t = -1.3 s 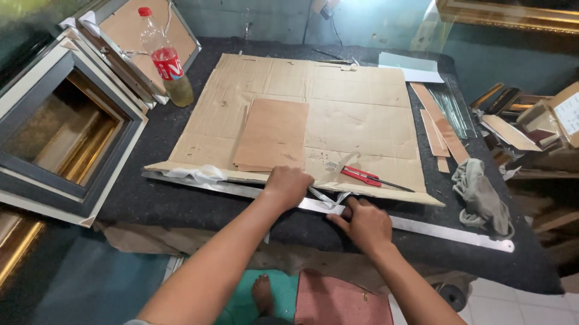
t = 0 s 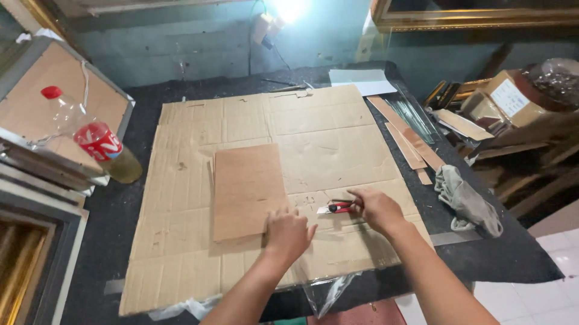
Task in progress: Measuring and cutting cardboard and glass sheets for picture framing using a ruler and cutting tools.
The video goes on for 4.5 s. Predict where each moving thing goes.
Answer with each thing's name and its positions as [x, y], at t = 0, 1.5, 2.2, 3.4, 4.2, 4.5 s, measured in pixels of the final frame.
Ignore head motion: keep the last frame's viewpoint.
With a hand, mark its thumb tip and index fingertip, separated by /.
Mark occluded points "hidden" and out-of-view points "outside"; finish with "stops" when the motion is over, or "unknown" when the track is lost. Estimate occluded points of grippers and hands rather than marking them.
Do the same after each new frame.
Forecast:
large cardboard sheet: [271, 190] [271, 190] [271, 190] [271, 190] [271, 190] [286, 186]
red utility knife: [338, 208] [317, 155] [275, 121] [138, 205] [87, 223] [87, 223]
thin dark pen: [344, 200] [312, 141] [282, 131] [153, 238] [109, 210] [109, 210]
slim glass cutter: [288, 88] [288, 88] [275, 84] [138, 189] hidden hidden
folded maroon sandpaper: hidden [334, 126] hidden [241, 178] [328, 154] [379, 161]
left hand: [314, 227]/[303, 225] [291, 120]/[320, 137] [257, 85]/[269, 100] [152, 208]/[135, 202] [149, 200]/[136, 202] [140, 198]/[131, 199]
right hand: [356, 207]/[353, 195] [321, 109]/[317, 108] [282, 81]/[286, 81] [207, 171]/[208, 173] [312, 161]/[320, 152] [362, 162]/[378, 158]

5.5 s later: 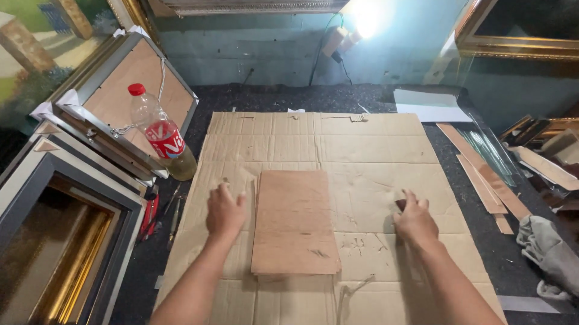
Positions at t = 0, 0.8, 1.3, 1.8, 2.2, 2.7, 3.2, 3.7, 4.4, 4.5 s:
stack of plywood backing boards: [294, 219] [297, 177] [292, 166] [266, 155] [256, 154] stops
folded maroon sandpaper: [402, 207] [408, 217] stops
stack of glass panes: [430, 81] [430, 81] [430, 81] [430, 81] [430, 81] [430, 81] [430, 81] [427, 77] [416, 86] [414, 87]
left hand: [243, 195]/[229, 187] [267, 173]/[243, 165] [268, 173]/[243, 166] [248, 157]/[230, 149] [251, 157]/[231, 141] [285, 198]/[267, 179] [324, 156]/[302, 140] [409, 84]/[385, 79] [409, 54]/[383, 53] [407, 56]/[382, 55]
right hand: [394, 214]/[406, 192] [328, 188]/[329, 166] [315, 189]/[323, 174] [282, 167]/[295, 153] [315, 164]/[320, 150] [321, 189]/[332, 174] [428, 141]/[426, 139] [492, 86]/[491, 90] [478, 52]/[484, 61] [474, 51]/[480, 60]

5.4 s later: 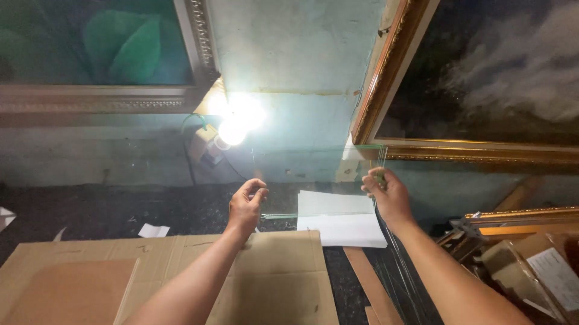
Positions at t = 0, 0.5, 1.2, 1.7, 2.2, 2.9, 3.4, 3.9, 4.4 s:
stack of glass panes: [318, 182] [256, 263] [240, 301] [234, 306] [226, 311] outside outside outside outside
left hand: [263, 191]/[265, 187] [159, 288]/[165, 284] outside/[150, 289] [155, 305]/[153, 291] outside outside outside outside outside
right hand: [365, 179]/[370, 173] [310, 289]/[317, 283] outside/[297, 287] [287, 302]/[335, 269] [221, 322]/[243, 309] outside outside outside/[216, 324] outside

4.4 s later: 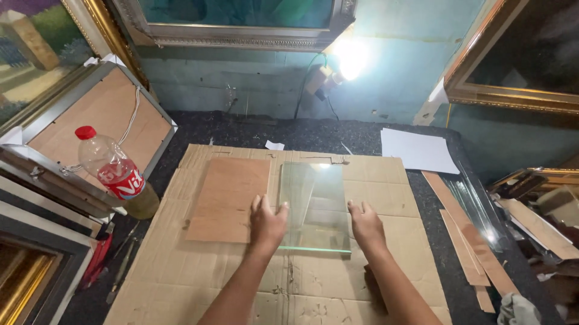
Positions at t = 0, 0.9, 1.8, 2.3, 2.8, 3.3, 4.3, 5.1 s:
long plywood strip: [468, 230] [468, 230] [468, 230] [468, 230] [468, 230] [468, 230] [470, 230] [379, 245]
grey cloth rag: [516, 312] [516, 312] [516, 312] [516, 312] [516, 312] [516, 312] outside outside
left hand: [287, 205]/[267, 198] [274, 256]/[264, 234] [275, 239]/[272, 225] [276, 255]/[272, 234] [244, 288]/[230, 257] [269, 280]/[269, 282] [401, 285]/[406, 288] [406, 289]/[388, 266]
right hand: [349, 203]/[362, 203] [329, 256]/[349, 226] [335, 243]/[344, 226] [338, 248]/[351, 229] [327, 263]/[347, 246] [358, 296]/[364, 276] [503, 295]/[515, 278] [465, 322]/[460, 294]

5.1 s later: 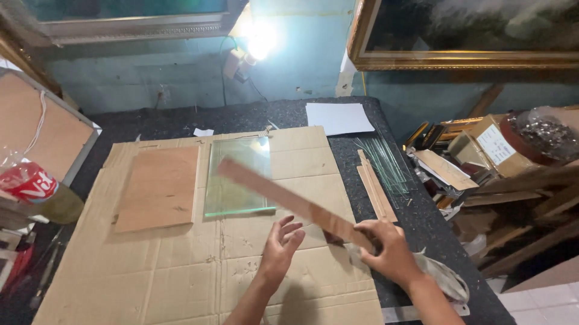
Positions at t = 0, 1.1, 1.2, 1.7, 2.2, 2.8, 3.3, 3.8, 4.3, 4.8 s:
single clear glass pane: hidden hidden hidden hidden [235, 174] [228, 175] [184, 207] [173, 225] [132, 240] [105, 213]
long plywood strip: [297, 205] [228, 262] [227, 262] [212, 263] stops
left hand: [301, 230]/[294, 217] [199, 262]/[203, 275] [206, 262]/[207, 264] [216, 251]/[214, 238] [218, 249]/[214, 236] [181, 238]/[188, 231] [83, 186]/[148, 185] [102, 225]/[141, 203] [67, 249]/[108, 214] [59, 207]/[105, 183]
right hand: [361, 252]/[354, 229] [285, 264]/[275, 254] [276, 259]/[275, 251] [259, 198]/[272, 201] [257, 195]/[275, 199] [264, 189]/[268, 180] [245, 225]/[250, 221] [242, 237]/[234, 233] [271, 194]/[271, 187] [247, 182]/[257, 178]

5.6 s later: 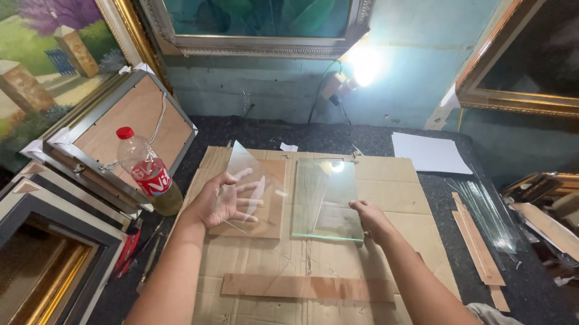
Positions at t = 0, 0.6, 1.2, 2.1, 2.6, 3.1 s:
stack of glass panes: [327, 199] [327, 198] [324, 198] [310, 201] [283, 197] [281, 193]
single clear glass pane: [246, 199] [251, 204] [204, 248] [181, 287] [170, 296] [181, 295]
left hand: [234, 180]/[251, 169] [232, 186]/[248, 172] [154, 234]/[186, 202] [114, 267]/[147, 234] [97, 287]/[131, 250] [112, 282]/[143, 248]
right hand: [348, 202]/[356, 203] [354, 210]/[357, 203] [342, 201]/[351, 195] [332, 206]/[336, 195] [304, 200]/[310, 192] [305, 200]/[304, 193]

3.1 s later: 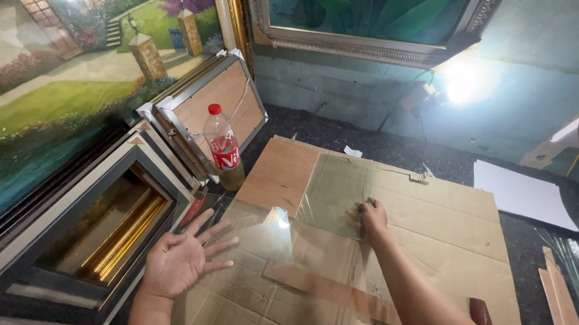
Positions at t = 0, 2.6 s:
stack of glass panes: [337, 194] [326, 188]
single clear glass pane: [235, 262] [225, 186]
left hand: [186, 233]/[212, 212] [174, 191]/[193, 171]
right hand: [361, 206]/[362, 200] [307, 118]/[319, 126]

